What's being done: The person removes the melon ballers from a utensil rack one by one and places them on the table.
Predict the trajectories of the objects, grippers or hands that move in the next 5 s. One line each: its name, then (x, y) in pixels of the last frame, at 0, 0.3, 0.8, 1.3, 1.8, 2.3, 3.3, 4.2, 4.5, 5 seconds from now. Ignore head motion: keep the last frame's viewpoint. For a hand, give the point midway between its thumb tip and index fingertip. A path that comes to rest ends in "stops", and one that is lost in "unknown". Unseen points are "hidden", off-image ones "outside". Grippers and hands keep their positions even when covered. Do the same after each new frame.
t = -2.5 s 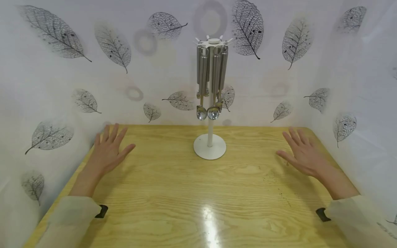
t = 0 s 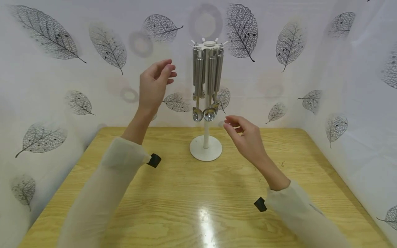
steel melon baller: (198, 84) (198, 84) (198, 84) (198, 84) (198, 84) (203, 88) (202, 89) (232, 90) (248, 95) (258, 111)
left hand: (171, 62) (176, 52) (186, 42) (191, 42) (195, 44) (195, 47) stops
right hand: (225, 122) (220, 117) (210, 109) (205, 102) (206, 95) (203, 92) (200, 87) (230, 88) (246, 94) (257, 109)

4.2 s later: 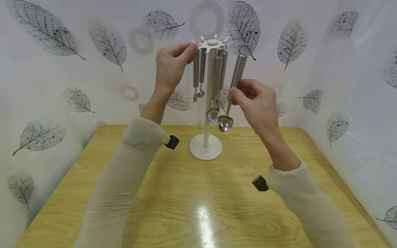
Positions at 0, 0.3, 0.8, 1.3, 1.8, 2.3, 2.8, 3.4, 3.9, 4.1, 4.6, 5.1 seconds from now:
steel melon baller: (234, 90) (250, 94) (260, 110) (253, 129) (244, 143) (239, 150) (236, 154) (234, 156) (233, 158) stops
right hand: (232, 87) (248, 94) (258, 108) (253, 125) (244, 137) (239, 144) (235, 146) (233, 150) (232, 152) stops

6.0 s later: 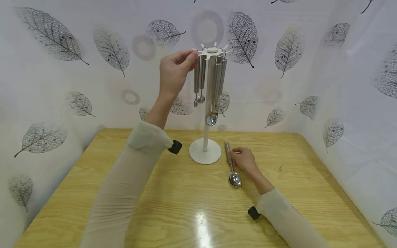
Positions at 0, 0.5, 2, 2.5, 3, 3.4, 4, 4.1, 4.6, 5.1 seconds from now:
steel melon baller: (215, 90) (215, 90) (216, 90) (215, 90) (220, 85) (230, 89) (249, 101) (250, 103) (257, 117) (257, 133)
right hand: (230, 152) (229, 128) (215, 93) (213, 91) (217, 88) (229, 92) (246, 104) (248, 106) (256, 118) (256, 131)

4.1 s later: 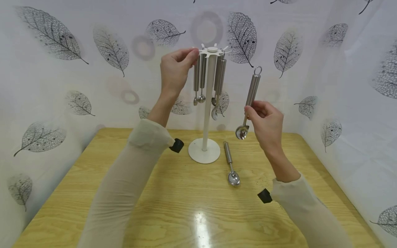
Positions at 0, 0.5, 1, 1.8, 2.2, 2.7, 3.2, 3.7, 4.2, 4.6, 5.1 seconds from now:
steel melon baller: (249, 103) (256, 117) (256, 132) (251, 149) (247, 155) (243, 159) (242, 161) stops
right hand: (247, 105) (255, 118) (255, 131) (250, 146) (245, 151) (242, 154) (240, 155) (239, 157) (239, 158) (240, 159) (242, 149)

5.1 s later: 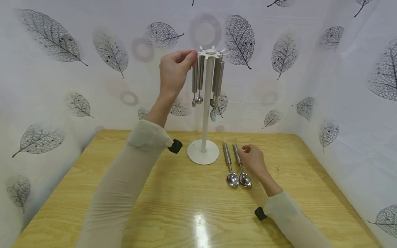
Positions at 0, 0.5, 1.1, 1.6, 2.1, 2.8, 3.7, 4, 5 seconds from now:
steel melon baller: (219, 90) (219, 90) (219, 90) (219, 90) (219, 90) (218, 88) (233, 91) (241, 99) (261, 131)
right hand: (241, 150) (237, 126) (225, 104) (221, 93) (219, 87) (216, 85) (231, 88) (239, 97) (259, 127)

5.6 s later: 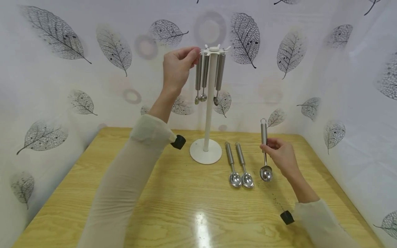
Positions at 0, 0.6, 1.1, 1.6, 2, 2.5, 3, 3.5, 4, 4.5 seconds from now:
steel melon baller: (265, 149) (262, 157) (260, 161) (257, 164) stops
right hand: (263, 143) (260, 151) (258, 155) (255, 158) (252, 160) (252, 160) (251, 161) (252, 160) (251, 145) (241, 121)

